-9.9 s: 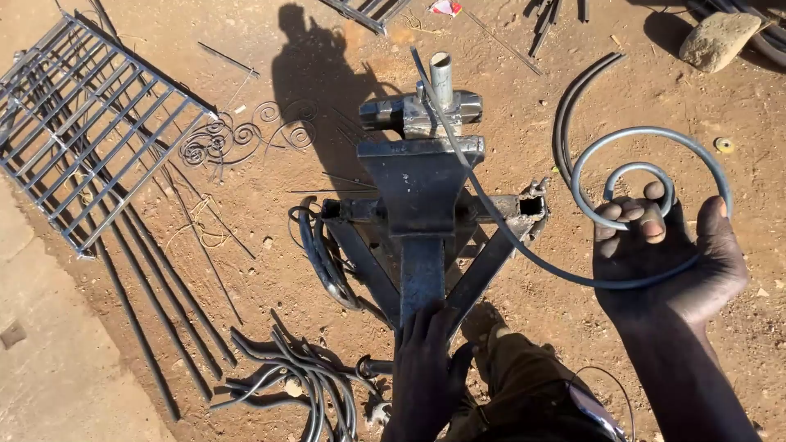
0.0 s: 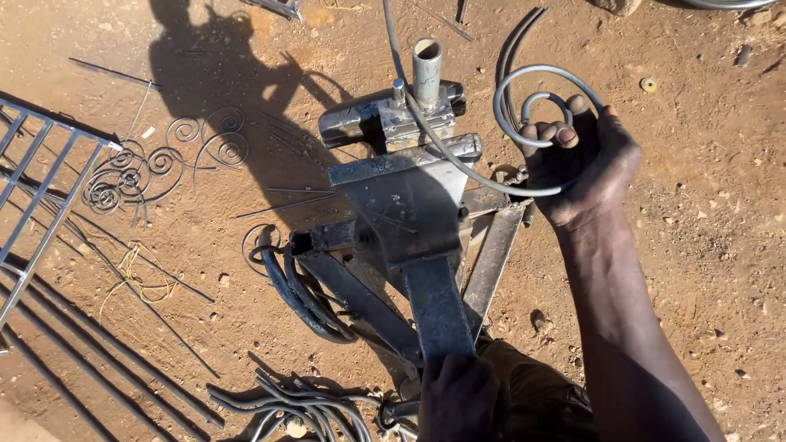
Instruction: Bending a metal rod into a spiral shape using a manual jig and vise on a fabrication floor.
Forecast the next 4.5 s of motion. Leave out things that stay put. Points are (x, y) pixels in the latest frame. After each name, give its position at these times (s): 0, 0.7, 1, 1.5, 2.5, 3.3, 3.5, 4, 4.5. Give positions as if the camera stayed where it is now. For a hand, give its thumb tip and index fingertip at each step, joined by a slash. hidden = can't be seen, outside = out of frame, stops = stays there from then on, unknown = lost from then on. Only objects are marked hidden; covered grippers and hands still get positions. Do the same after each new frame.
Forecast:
spiral-bent metal rod: (506, 129) (506, 143) (514, 139) (515, 138) (514, 125) (497, 124) (500, 123) (497, 114) (498, 115)
left hand: (504, 378)/(491, 389) (515, 405)/(496, 405) (517, 414)/(490, 417) (371, 131)/(376, 145) (364, 130)/(371, 146) (364, 128)/(368, 152) (363, 132)/(369, 151) (367, 137)/(371, 143) (368, 134)/(372, 144)
right hand: (602, 111)/(571, 105) (599, 169)/(574, 143) (626, 145)/(591, 121) (631, 125)/(605, 119) (625, 107)/(601, 104) (617, 137)/(572, 118) (619, 135)/(573, 117) (626, 118)/(574, 111) (626, 112)/(573, 106)

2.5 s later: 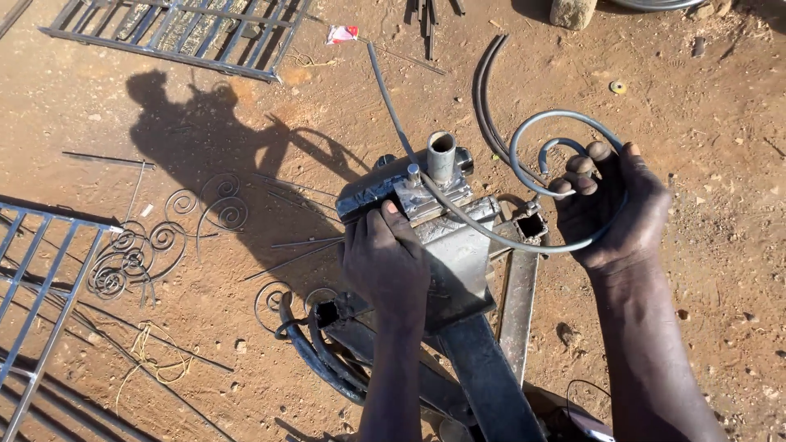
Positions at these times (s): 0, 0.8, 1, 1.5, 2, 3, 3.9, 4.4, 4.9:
spiral-bent metal rod: (522, 176) (506, 177) (509, 176) (508, 174) (509, 175) (500, 165) (504, 164) (507, 171) (497, 156)
right hand: (625, 148)/(603, 150) (623, 176)/(578, 166) (625, 175)/(579, 166) (632, 164)/(582, 166) (631, 160)/(580, 160) (606, 145)/(571, 146) (617, 159)/(572, 156) (625, 154)/(577, 158) (605, 128)/(577, 144)

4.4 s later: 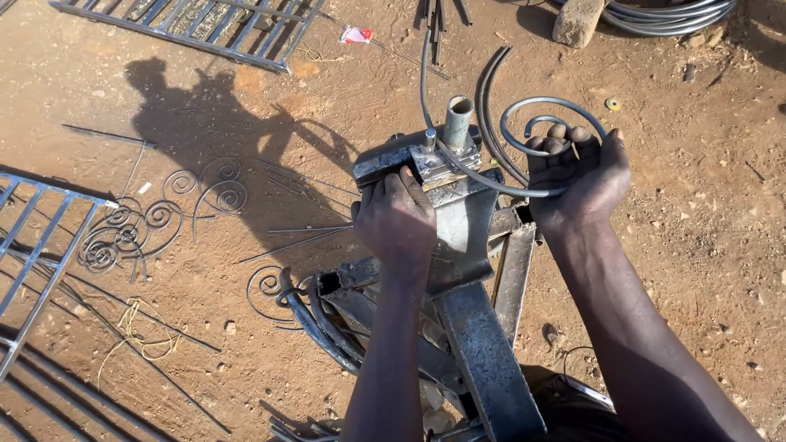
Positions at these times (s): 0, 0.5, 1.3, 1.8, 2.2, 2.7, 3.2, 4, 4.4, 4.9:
spiral-bent metal rod: (511, 141) (504, 124) (514, 129) (560, 166) (558, 170) (561, 163) (552, 151) (536, 155) (540, 156) (544, 148)
right hand: (619, 130)/(577, 130) (603, 103)/(578, 113) (619, 117)/(585, 123) (707, 159)/(644, 150) (673, 172)/(629, 157) (684, 152)/(626, 134) (662, 133)/(604, 118) (650, 170)/(611, 149) (646, 166)/(610, 153) (661, 149)/(614, 141)

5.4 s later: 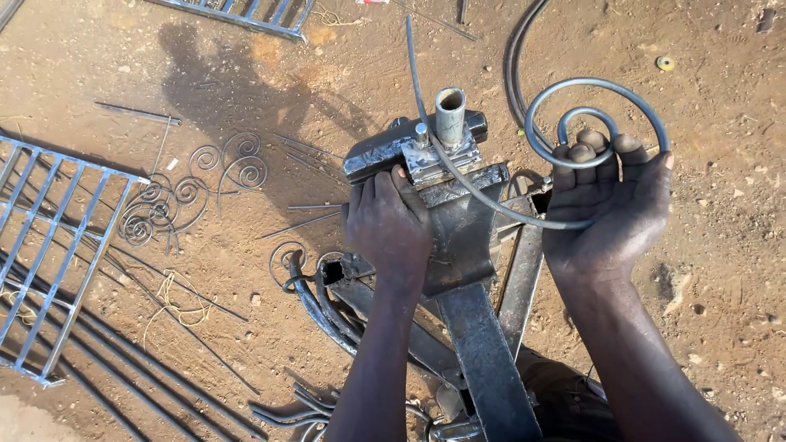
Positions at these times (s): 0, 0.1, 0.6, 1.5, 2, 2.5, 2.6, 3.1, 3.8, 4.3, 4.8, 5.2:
spiral-bent metal rod: (538, 149) (539, 147) (532, 138) (537, 142) (557, 164) (573, 168) (574, 169) (579, 177) (576, 163) (589, 204) (592, 193) (612, 194)
right hand: (670, 152)/(619, 145) (671, 152)/(620, 146) (658, 135)/(611, 133) (651, 141)/(624, 141) (690, 164)/(651, 161) (698, 160)/(667, 163) (699, 158)/(669, 163) (708, 151)/(671, 163) (710, 136)/(671, 146) (731, 197)/(686, 200) (725, 178)/(681, 186) (709, 173)/(699, 169)

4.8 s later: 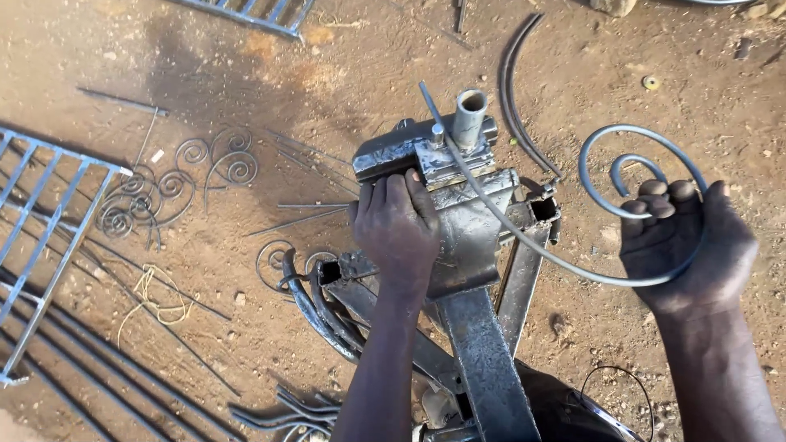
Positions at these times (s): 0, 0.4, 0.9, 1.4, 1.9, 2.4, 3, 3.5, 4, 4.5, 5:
spiral-bent metal rod: (594, 196) (611, 199) (621, 199) (601, 211) (604, 213) (611, 197) (636, 189) (603, 186) (611, 212) (636, 210) hidden
right hand: (720, 186)/(681, 192) (703, 181)/(695, 178) (681, 202)/(692, 185) (739, 194)/(707, 211) (744, 202)/(706, 215) (738, 164)/(704, 184) (652, 156)/(642, 163) (738, 157)/(701, 176) (742, 195)/(713, 210) (754, 176)/(732, 189) unknown

